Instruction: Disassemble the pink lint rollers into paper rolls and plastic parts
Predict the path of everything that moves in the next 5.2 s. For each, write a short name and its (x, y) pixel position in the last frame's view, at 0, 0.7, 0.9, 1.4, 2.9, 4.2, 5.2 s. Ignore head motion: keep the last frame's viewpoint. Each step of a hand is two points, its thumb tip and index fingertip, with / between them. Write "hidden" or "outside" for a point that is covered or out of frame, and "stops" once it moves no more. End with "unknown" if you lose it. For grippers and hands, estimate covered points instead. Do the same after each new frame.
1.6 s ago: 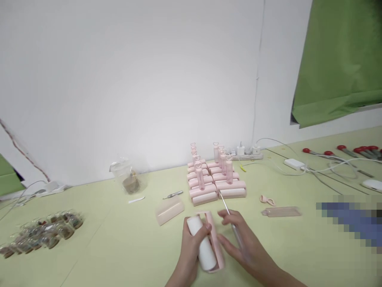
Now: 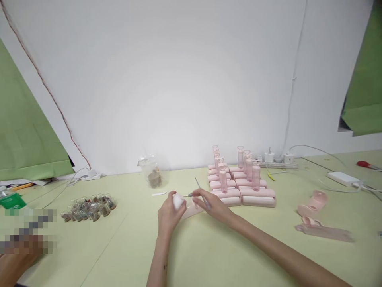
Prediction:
thin metal pry tool with purple handle: (203, 196) (207, 198) (207, 200) (238, 207) (291, 212) (281, 258) hidden
white paper roll: (177, 204) (182, 205) (183, 204) (188, 195) (183, 200) stops
white paper roll: hidden hidden hidden hidden (248, 229) (212, 235) (217, 238)
pink roller frame: hidden hidden hidden hidden (256, 227) (221, 230) (231, 235)
translucent pink roller handle: hidden hidden hidden hidden (268, 224) (257, 257) hidden
pink handle cap with loop: hidden hidden hidden hidden (282, 206) (275, 257) hidden
left hand: (183, 202)/(177, 195) (186, 206)/(183, 195) (186, 206)/(184, 196) (193, 198)/(189, 187) (271, 244)/(249, 204) (245, 259)/(245, 263) (261, 270)/(253, 272)
right hand: (195, 199)/(194, 196) (199, 192)/(197, 202) (198, 194)/(197, 204) (227, 196)/(225, 209) (276, 216)/(267, 212) (269, 269)/(264, 254) unknown

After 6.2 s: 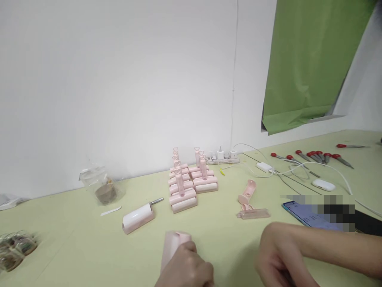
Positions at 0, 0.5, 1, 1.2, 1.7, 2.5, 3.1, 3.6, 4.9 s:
thin metal pry tool with purple handle: hidden hidden (201, 220) hidden hidden hidden (222, 207) (206, 233) (215, 222)
white paper roll: (170, 248) (190, 249) (192, 246) (194, 246) (187, 217) (184, 231) (183, 239) (184, 233) (202, 245)
pink roller frame: (184, 238) (191, 235) (189, 236) (190, 234) (198, 216) (194, 229) (191, 237) (191, 219) (217, 246)
translucent pink roller cover: hidden hidden hidden (192, 255) (176, 221) (165, 225) stops
translucent pink roller handle: hidden (175, 221) (190, 221) (191, 215) (226, 204) (249, 182) (263, 203) stops
left hand: (209, 271)/outside (185, 220)/(180, 217) (192, 232)/(173, 203) (189, 244)/(169, 206) (165, 215)/(180, 217) unknown
right hand: outside (255, 197)/(247, 184) (193, 233)/(192, 213) (184, 221)/(191, 222) (219, 207)/(215, 202) (248, 188)/(245, 183) (224, 207)/(219, 210) (206, 235)/(206, 248) (207, 223)/(208, 234)

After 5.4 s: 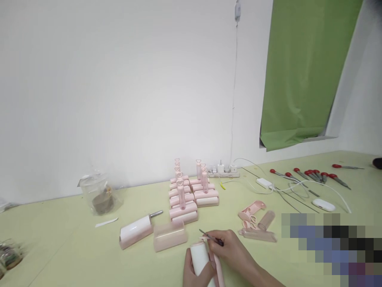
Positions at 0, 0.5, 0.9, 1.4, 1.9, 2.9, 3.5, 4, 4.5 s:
thin metal pry tool with purple handle: (212, 238) (235, 192) (235, 189) (180, 230) (178, 233) (189, 195) (185, 197) (200, 200) hidden
white paper roll: (201, 263) (180, 260) (180, 253) (160, 235) (158, 238) (168, 219) (173, 216) (172, 241) (138, 242)
pink roller frame: (215, 261) (226, 210) (236, 211) (241, 208) stops
translucent pink roller cover: (170, 235) (170, 235) (170, 235) (170, 235) (170, 235) (170, 235) (170, 235) (175, 251) (141, 254)
left hand: (212, 260)/(204, 254) (187, 235)/(179, 240) (190, 237)/(181, 231) (169, 233)/(165, 220) (161, 243)/(161, 224) (174, 223)/(169, 209) (179, 221)/(173, 206) (177, 256)/(173, 227) (140, 248)/(135, 217)
right hand: (212, 245)/(216, 253) (232, 192)/(231, 196) (233, 192)/(235, 195) (177, 230)/(185, 244) (176, 236)/(177, 251) (190, 189)/(188, 192) (189, 192)/(185, 199) (212, 179)/(204, 186) (177, 195)/(182, 186)

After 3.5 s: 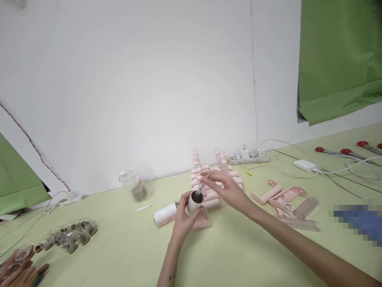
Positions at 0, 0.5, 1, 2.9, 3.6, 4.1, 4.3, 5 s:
thin metal pry tool with purple handle: (202, 186) (214, 188) hidden (271, 239) (229, 220) (210, 212) (229, 189) (265, 216)
white paper roll: (194, 203) (197, 223) (169, 222) (163, 221) stops
translucent pink roller cover: (203, 220) (200, 231) (172, 230) (165, 229) stops
white paper roll: hidden hidden hidden hidden (215, 242) (215, 234) (197, 210) (221, 245)
pink roller frame: hidden hidden hidden hidden (212, 230) (210, 225) (206, 210) (234, 245)
translucent pink roller cover: hidden hidden hidden hidden (216, 249) (216, 240) (203, 226) (197, 220)
translucent pink roller handle: hidden hidden (205, 184) hidden (206, 215) (209, 209) (223, 194) (257, 235)
pink handle cap with loop: hidden hidden (204, 172) (264, 234) (284, 192) hidden hidden hidden
left hand: (201, 207)/(194, 194) (203, 235)/(198, 212) (171, 227)/(164, 203) unknown
right hand: (205, 181)/(203, 187) (223, 168)/(218, 175) (196, 184)/(202, 175) (258, 236)/(279, 239) (280, 192)/(292, 190) (205, 211)/(208, 206) (226, 193)/(224, 187) (245, 222)/(254, 229)

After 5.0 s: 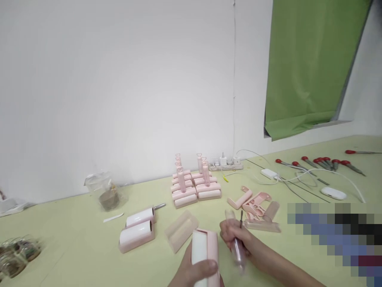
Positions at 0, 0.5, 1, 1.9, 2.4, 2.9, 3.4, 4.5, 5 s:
thin metal pry tool with purple handle: (241, 222) (228, 193) (224, 203) (211, 236) (210, 243) (220, 233) (239, 216) (194, 222) (175, 275)
white paper roll: (199, 257) (199, 252) (194, 255) (192, 241) (195, 252) (203, 251) (185, 252) (169, 229) (148, 221)
pink roller frame: (213, 255) (211, 252) (205, 251) (197, 226) (208, 250) (218, 250) (230, 244) (233, 189) (233, 189)
translucent pink roller handle: (235, 242) (237, 192) (237, 193) stops
pink oval end cap: hidden hidden hidden hidden (192, 232) (203, 235) hidden outside (171, 266)
left hand: (216, 256)/(210, 243) (208, 246)/(200, 237) (204, 241)/(195, 232) (195, 245)/(195, 228) (209, 241)/(200, 235) (222, 259)/(211, 241) (200, 236)/(186, 233) (174, 225)/(167, 212) (153, 214)/(147, 211)
right hand: (224, 229)/(232, 236) (229, 191)/(229, 190) (222, 203)/(222, 211) (220, 243)/(207, 232) (215, 243)/(209, 222) (210, 236)/(215, 245) (231, 212)/(226, 213) (194, 229)/(191, 231) (182, 280)/(175, 278)

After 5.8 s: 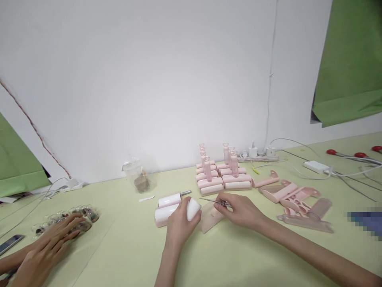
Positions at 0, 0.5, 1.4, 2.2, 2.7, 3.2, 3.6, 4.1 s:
thin metal pry tool with purple handle: (217, 203) (216, 208) (218, 198) (225, 166) (228, 152) (257, 194) (259, 211) (260, 243)
white paper roll: (192, 210) (195, 212) (186, 215) (210, 220) (169, 221) stops
translucent pink roller cover: (210, 218) (210, 218) (210, 218) (219, 228) (173, 229) (170, 231) stops
pink lint roller: hidden hidden hidden hidden (233, 161) (244, 220) (218, 234) (225, 243)
left hand: (197, 211)/(192, 200) (199, 214)/(194, 200) (193, 218)/(188, 208) (210, 226)/(207, 211) (167, 226)/(169, 211) (235, 219)/(226, 196) (231, 228)/(225, 231) (246, 254)/(240, 254)
right hand: (216, 205)/(218, 208) (217, 208)/(221, 217) (219, 200)/(229, 213) unknown

